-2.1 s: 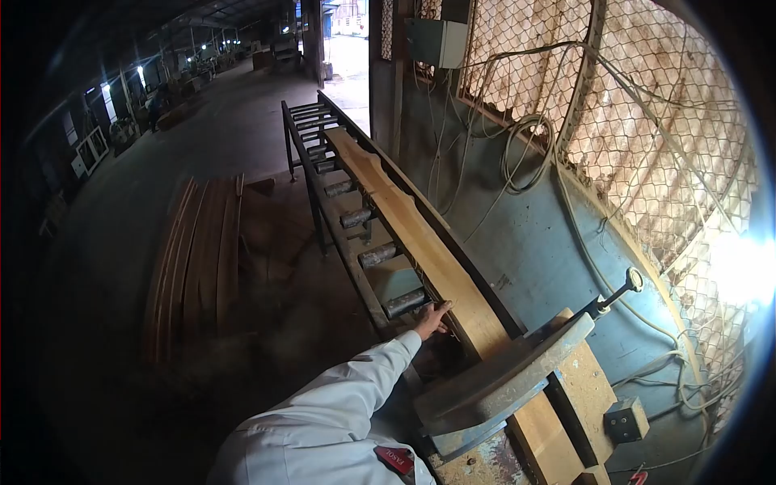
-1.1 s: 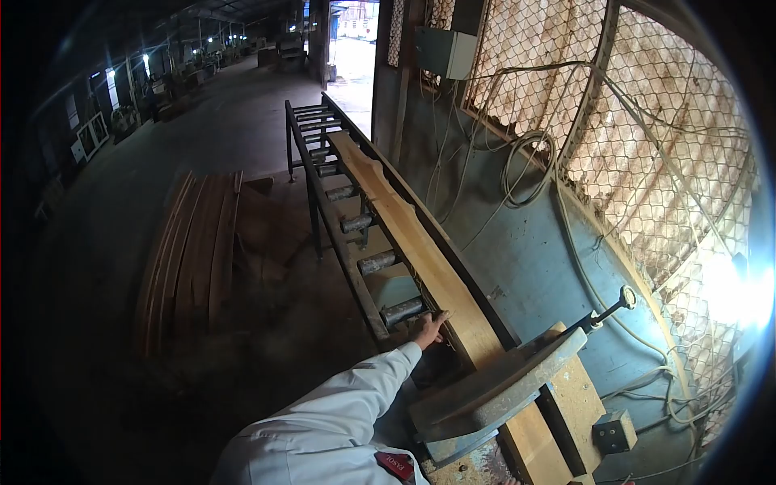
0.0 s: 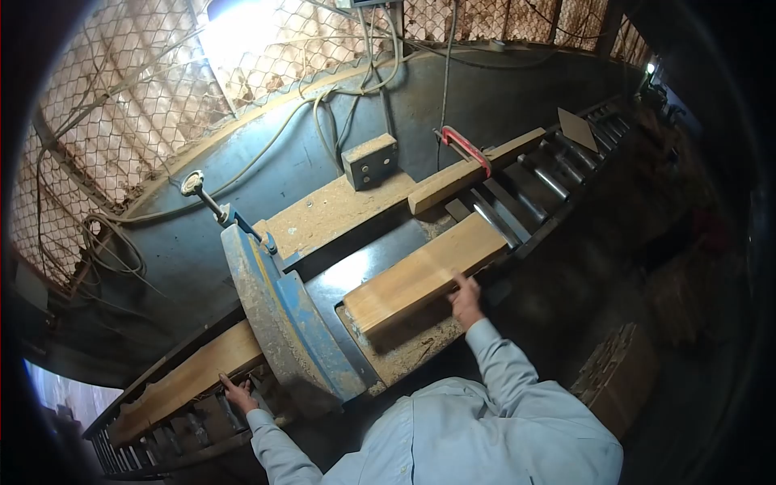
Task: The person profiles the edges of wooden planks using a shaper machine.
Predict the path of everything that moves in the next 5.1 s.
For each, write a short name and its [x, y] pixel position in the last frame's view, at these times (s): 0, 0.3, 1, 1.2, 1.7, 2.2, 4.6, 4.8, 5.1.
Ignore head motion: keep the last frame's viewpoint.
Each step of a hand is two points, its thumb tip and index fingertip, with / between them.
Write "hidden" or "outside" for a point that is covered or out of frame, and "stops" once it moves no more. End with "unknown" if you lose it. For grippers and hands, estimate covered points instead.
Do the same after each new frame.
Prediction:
wavy-edged wooden plank: [194, 378] [192, 378] [215, 367] [235, 353] [221, 360] [221, 358] hidden [222, 362] [231, 358]
short cut wooden board: [424, 274] [498, 216] [510, 199] stops
left hand: [221, 374]/[229, 376] [218, 375]/[227, 376] [257, 368]/[268, 375] [234, 381]/[248, 384] [229, 369]/[241, 369] [246, 364]/[258, 366] unknown
right hand: [455, 272]/[459, 270] [521, 218]/[520, 218] [444, 276]/[457, 255] [443, 276]/[456, 255] [436, 265]/[455, 242] [427, 247]/[447, 231] unknown

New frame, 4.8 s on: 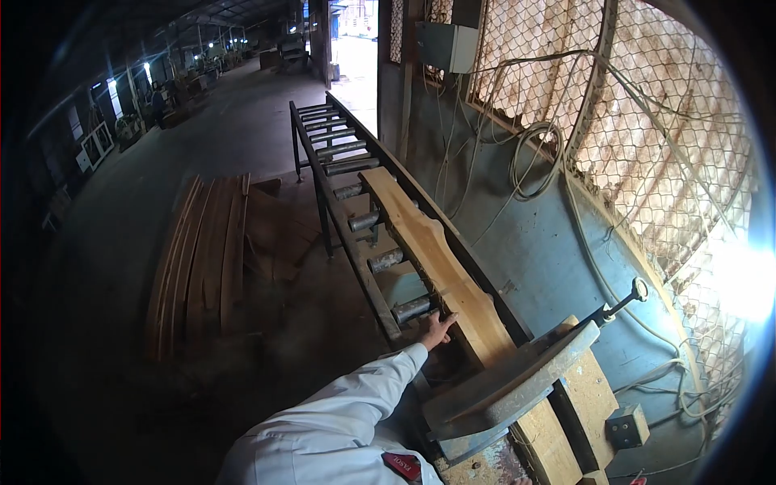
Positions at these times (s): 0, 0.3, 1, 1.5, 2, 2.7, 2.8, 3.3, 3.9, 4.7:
wavy-edged wooden plank: [473, 313] [476, 322] [473, 312] [462, 291] [462, 294] [481, 334] [481, 328] [523, 408] [534, 414] [512, 389]
short cut wooden board: hidden hidden [564, 484] outside outside outside outside outside hidden hidden
left hand: [458, 315]/[441, 313] [455, 316]/[447, 316] [460, 317]/[450, 320] [456, 314]/[446, 316] [453, 307]/[450, 309] [452, 308]/[450, 313] [454, 311]/[451, 315] [465, 325]/[460, 335] [452, 313]/[452, 321] [453, 307]/[435, 309]
right hand: [535, 483]/[538, 477] [537, 465]/[541, 457] [531, 482]/[527, 482] outside outside outside outside outside outside outside

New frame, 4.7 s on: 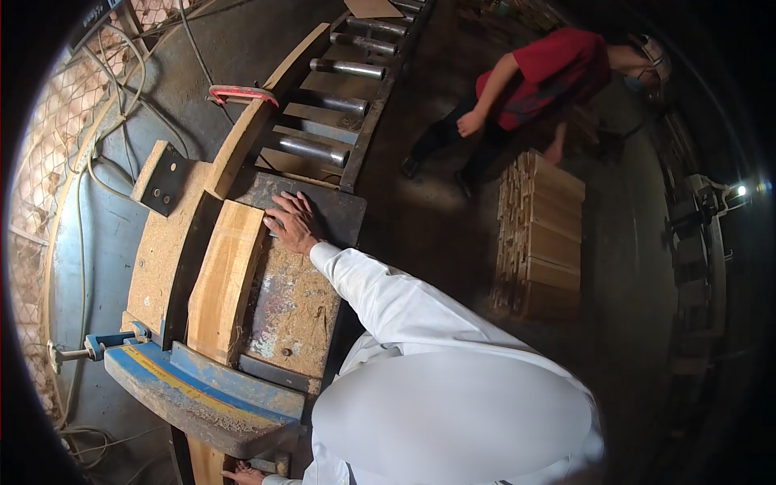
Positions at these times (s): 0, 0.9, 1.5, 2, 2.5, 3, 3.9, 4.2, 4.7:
wavy-edged wooden plank: [212, 339] [214, 338] [205, 450] [206, 455] [205, 452] [215, 353] [233, 315] [218, 312] [217, 303]
short wavy-edged wooden board: hidden hidden [217, 290] [260, 273] [306, 168] [307, 164] [307, 164] [307, 164] hidden
left hand: [218, 468]/[233, 466] [218, 469]/[226, 465] [215, 468]/[226, 467] [216, 468]/[226, 466] [217, 474]/[223, 469] [235, 444]/[245, 443] [244, 451]/[237, 446] [246, 446]/[240, 441] [247, 441]/[243, 436]
right hand: [268, 221]/[271, 211] [262, 228]/[263, 212] [227, 283]/[241, 284] [287, 244]/[289, 242] [317, 196]/[315, 189] [297, 255]/[290, 233] [273, 265]/[271, 231] [260, 245]/[262, 214] [257, 224]/[267, 193]

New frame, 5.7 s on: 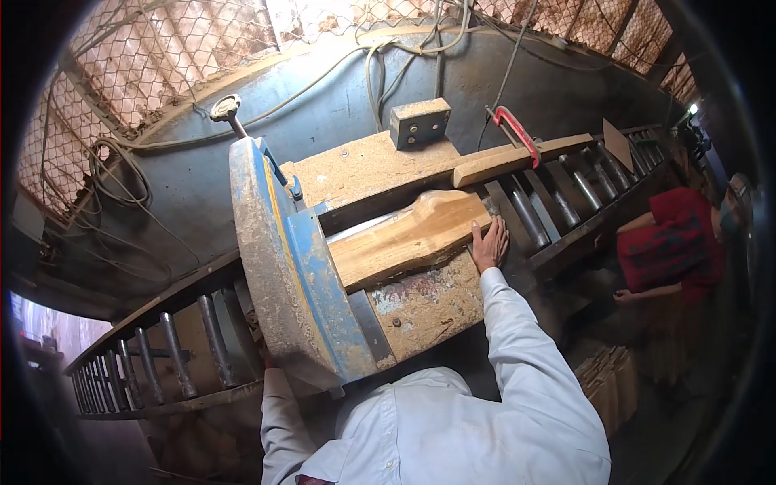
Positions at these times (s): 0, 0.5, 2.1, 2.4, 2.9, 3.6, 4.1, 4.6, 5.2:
wavy-edged wooden plank: [390, 242] [390, 242] [399, 241] [402, 240] [392, 244] [377, 249] [431, 246] hidden hidden
left hand: [275, 332]/[278, 327] [214, 401]/[214, 393] [418, 366]/[422, 309] [470, 355]/[465, 290] unknown

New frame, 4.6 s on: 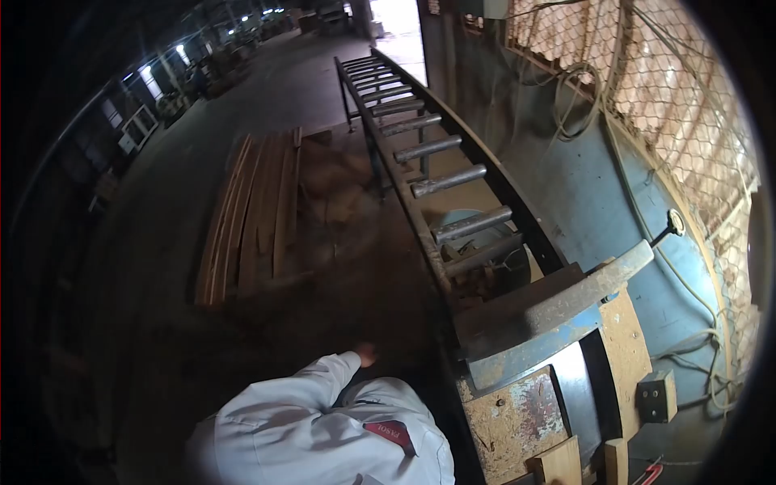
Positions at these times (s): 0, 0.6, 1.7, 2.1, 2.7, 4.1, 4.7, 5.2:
long narrow wooden plank: [286, 200] [286, 200] [286, 200] [286, 200] [286, 200] [287, 229] [273, 181] [263, 165]

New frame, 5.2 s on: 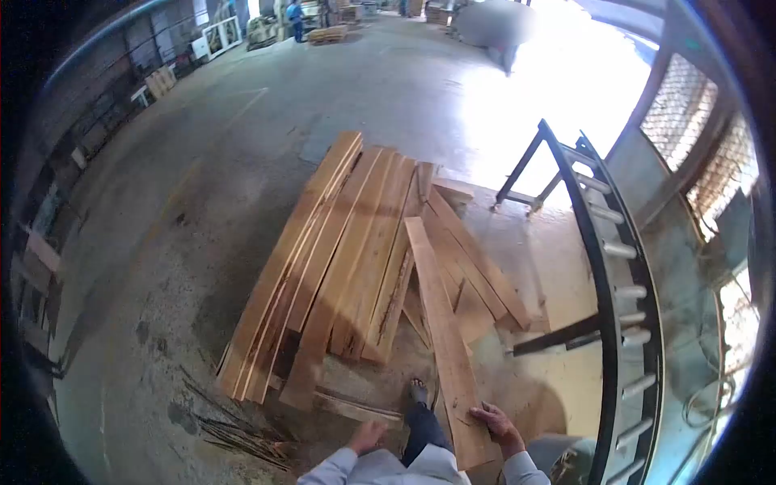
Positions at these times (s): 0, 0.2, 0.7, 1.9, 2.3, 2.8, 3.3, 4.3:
long narrow wooden plank: [444, 330] [436, 383] [436, 439] outside outside outside outside outside
left hand: [388, 426]/[384, 426] [403, 419]/[407, 424] [430, 448]/[433, 449] outside unknown
right hand: [474, 409]/[467, 405] [464, 471]/[457, 462] outside unknown

